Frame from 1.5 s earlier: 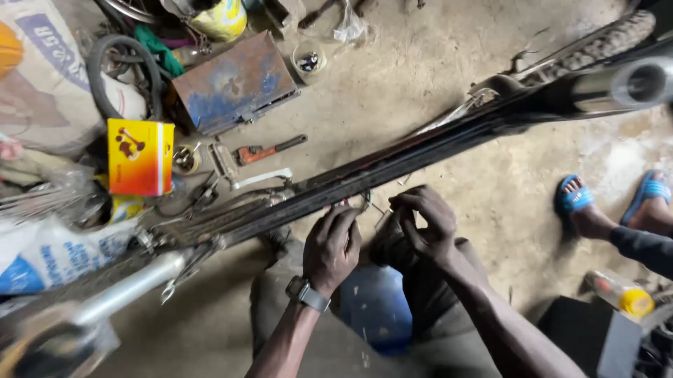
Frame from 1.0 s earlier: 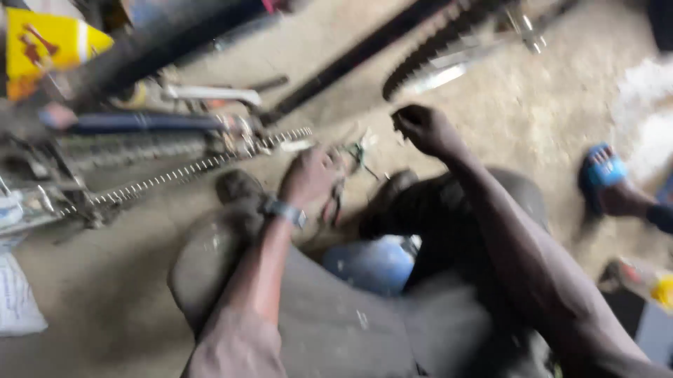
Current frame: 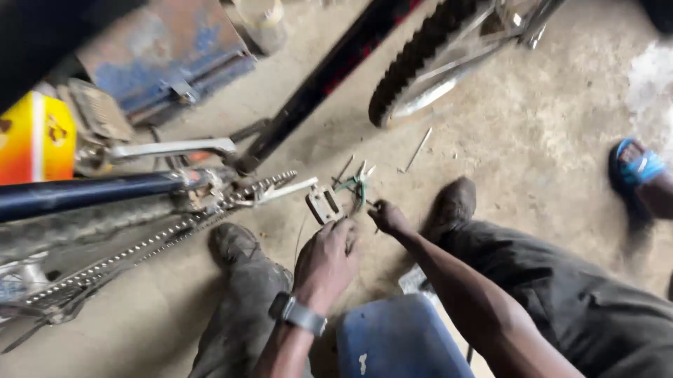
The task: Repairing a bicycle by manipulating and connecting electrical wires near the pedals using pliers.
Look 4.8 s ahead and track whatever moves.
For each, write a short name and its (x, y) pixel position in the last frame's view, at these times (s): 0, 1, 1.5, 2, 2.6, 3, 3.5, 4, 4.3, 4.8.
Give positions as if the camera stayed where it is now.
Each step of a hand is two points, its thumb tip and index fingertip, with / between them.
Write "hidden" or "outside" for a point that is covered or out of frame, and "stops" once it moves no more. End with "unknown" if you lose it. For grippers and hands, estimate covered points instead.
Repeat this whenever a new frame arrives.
green-handled needle-nose pliers: (357, 186) (365, 175) (326, 205) (316, 212) (332, 196) (343, 189) (334, 183) (328, 180) (315, 177) (319, 180)
long silver Allen key: (417, 150) (417, 150) (417, 150) (411, 151) (421, 210) (381, 182) (401, 199) (364, 197) (381, 198) (387, 196)
short dark Allen key: (380, 207) (380, 207) (380, 207) (380, 207) (385, 193) (381, 196) (371, 204) (364, 209) (374, 164) (362, 161)
left hand: (356, 243)/(354, 229) (353, 193)/(335, 175) (348, 200)/(358, 212) (339, 210)/(344, 217) (354, 198)/(360, 207) (356, 196)/(350, 196) (366, 191)/(362, 190) (352, 184)/(351, 186) (338, 174)/(338, 178) (343, 182)/(348, 179)
right hand: (369, 213)/(375, 209) (376, 200)/(379, 194) (407, 170)/(406, 158) (392, 175)/(394, 169) (390, 190)/(396, 188) (378, 189)/(375, 179) (374, 171)/(373, 162) (353, 180)/(355, 191) (365, 167)/(365, 188) (370, 174)/(360, 163)

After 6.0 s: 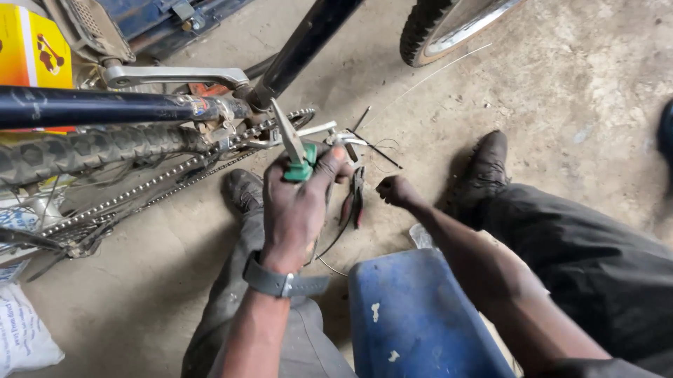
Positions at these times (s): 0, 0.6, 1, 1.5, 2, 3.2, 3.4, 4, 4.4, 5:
green-handled needle-nose pliers: (298, 160) (312, 174) (323, 169) (311, 154) (313, 165) (275, 163) (280, 164) (292, 165) stops
red-handled pliers: (354, 200) (368, 193) (380, 192) (471, 237) hidden (295, 112) (298, 100) (314, 84) (308, 59) (312, 62)
long silver Allen key: (350, 140) (350, 157) (354, 161) (359, 190) (363, 219) (348, 223) (343, 229) (348, 229) stops
black cable housing pieces: (374, 149) (374, 149) (374, 149) (374, 149) (374, 149) (374, 149) (374, 149) (366, 139) (366, 141) (359, 133)
left hand: (344, 145)/(343, 159) (351, 162)/(349, 179) (353, 167)/(348, 182) (340, 158)/(338, 174) (338, 152)/(344, 166) (317, 162)/(327, 170) (321, 166)/(328, 182) (335, 167)/(341, 187) (336, 170)/(336, 187) (340, 178)/(341, 184)
right hand: (380, 191)/(380, 191) (372, 198)/(378, 190) (384, 189)/(386, 187) (440, 174)/(455, 158) (408, 175)/(399, 151) (352, 202)/(356, 204) (369, 175)/(368, 175) (371, 140)/(371, 141) (364, 144)/(372, 143) (358, 133)/(347, 127)

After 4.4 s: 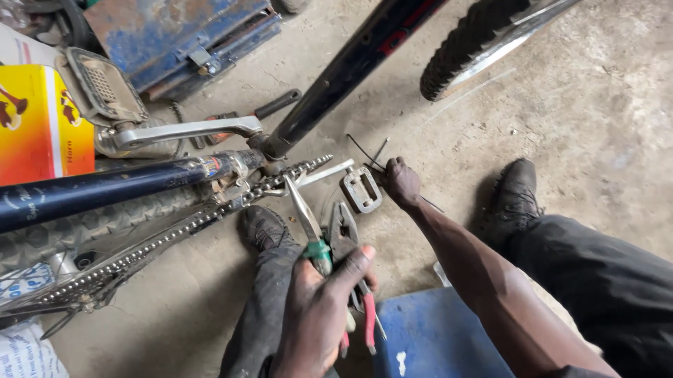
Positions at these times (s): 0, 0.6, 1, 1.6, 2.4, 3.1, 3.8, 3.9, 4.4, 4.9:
green-handled needle-nose pliers: (318, 249) (318, 252) (332, 240) (358, 230) (296, 231) (320, 232) (322, 225) (323, 222) (310, 230) (339, 227)
red-handled pliers: (352, 264) (354, 269) (361, 257) (388, 264) (339, 258) (361, 261) (361, 241) (360, 237) (350, 246) (375, 252)
black cable housing pieces: (387, 173) (380, 166) (386, 169) (455, 186) (537, 190) (436, 216) (402, 255) (408, 258) (403, 262) (403, 246)
left hand: (366, 254)/(365, 269) (370, 263)/(371, 267) (375, 247)/(362, 254) (397, 245)/(395, 272) (337, 224)/(344, 249) (362, 234)/(370, 238) (373, 225)/(356, 236) (367, 225)/(353, 235) (362, 227)/(355, 243) (377, 225)/(370, 229)
right hand: (385, 175)/(393, 173) (378, 166)/(367, 159) (383, 172)/(388, 168) (435, 206)/(435, 193) (538, 173)/(517, 182) (444, 225)/(419, 206) (416, 271)/(403, 258) (416, 273)/(405, 260) (412, 282)/(406, 273) (412, 269)/(402, 257)

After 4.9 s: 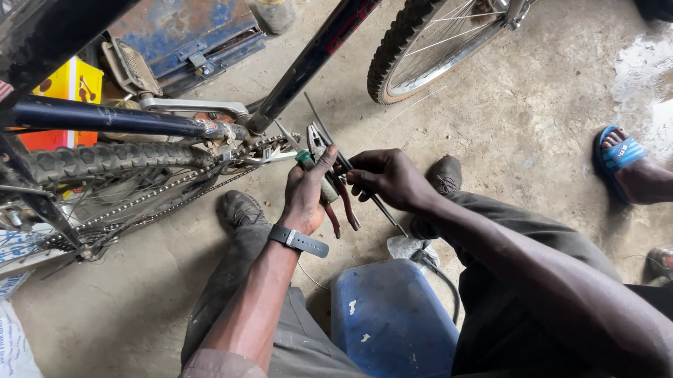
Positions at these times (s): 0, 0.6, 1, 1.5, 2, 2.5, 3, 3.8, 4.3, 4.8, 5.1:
green-handled needle-nose pliers: (305, 160) (285, 160) (290, 180) (307, 201) (353, 218) stops
red-handled pliers: (330, 176) (321, 186) (321, 206) (328, 220) (317, 244) (323, 237) (330, 228) stops
black cable housing pieces: (349, 168) (314, 181) (309, 180) (320, 199) (319, 244) (327, 237) (335, 229) stops
thin silver wire cable: (415, 103) (415, 103) (415, 103) (420, 114) (426, 132) (434, 129) (361, 141) (372, 152) (369, 155) (342, 139) (322, 138)
left hand: (330, 150)/(327, 161) (311, 147)/(316, 157) (311, 165)/(321, 171) (330, 189)/(332, 196) (349, 224)/(343, 218) (363, 214)/(357, 212) (317, 182)/(327, 182) (344, 178)/(355, 178) (350, 168)/(361, 174) (324, 157)/(336, 160) (296, 150)/(309, 144)
right hand: (353, 176)/(347, 171) (383, 137)/(382, 143) (371, 147)/(366, 146) (357, 157)/(354, 150) (376, 153)/(375, 147) (379, 155)/(379, 150) (388, 148)/(385, 139) (390, 139)/(391, 142) (375, 119)/(374, 119) (361, 144)/(354, 136) (390, 136)/(378, 125)

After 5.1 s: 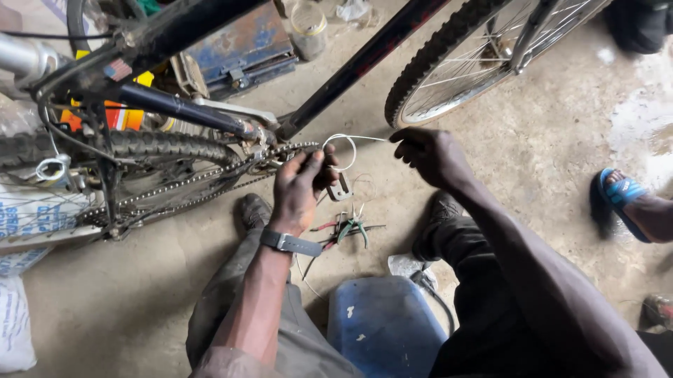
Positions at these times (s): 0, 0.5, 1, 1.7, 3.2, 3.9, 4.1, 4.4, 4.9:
thin silver wire cable: (343, 147) (372, 154) (400, 130) (362, 172) (373, 140) (382, 148) (381, 146) (369, 139) (379, 143)
left hand: (321, 153)/(332, 150) (357, 166)/(365, 164) (379, 183)/(385, 178) (355, 166)/(362, 161) (358, 162)/(360, 163) (364, 157)/(367, 157) (367, 155)/(366, 159) (352, 147)/(360, 149) (353, 152)/(360, 153)
right hand: (402, 151)/(392, 141) (407, 155)/(401, 142) (422, 124)/(414, 118) (385, 183)/(375, 186) (383, 152)/(376, 148) (413, 153)/(406, 145) (421, 144)/(409, 139) (425, 139)/(422, 141) (400, 127)/(399, 122)

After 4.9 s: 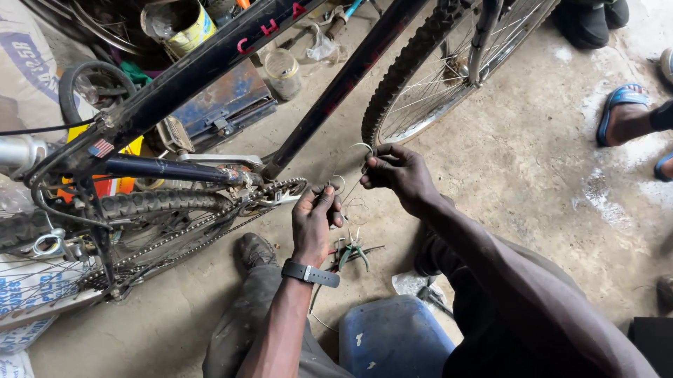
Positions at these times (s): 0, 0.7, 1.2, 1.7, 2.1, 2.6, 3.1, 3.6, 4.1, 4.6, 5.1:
thin silver wire cable: (352, 176) (348, 176) (343, 170) (338, 170) (328, 188) (337, 182) (346, 200) (350, 203) (327, 184) (334, 175) (340, 175)
left hand: (329, 188)/(337, 188) (329, 187)/(333, 184) (335, 187)/(342, 187) (328, 186)/(334, 189) (324, 184)/(330, 185) (333, 189)/(336, 192) (333, 194)/(336, 198) (341, 202)/(338, 203) (304, 191)/(304, 193) (322, 190)/(321, 195) (331, 189)/(330, 196)
right hand: (369, 159)/(367, 154) (375, 150)/(373, 146) (351, 176)/(351, 177) (326, 217)/(325, 214) (321, 264)/(315, 252) (340, 190)/(339, 194) (354, 200)/(348, 200) (347, 189)/(350, 189) (383, 174)/(384, 173) (348, 182)/(350, 182) (343, 190)/(346, 189)

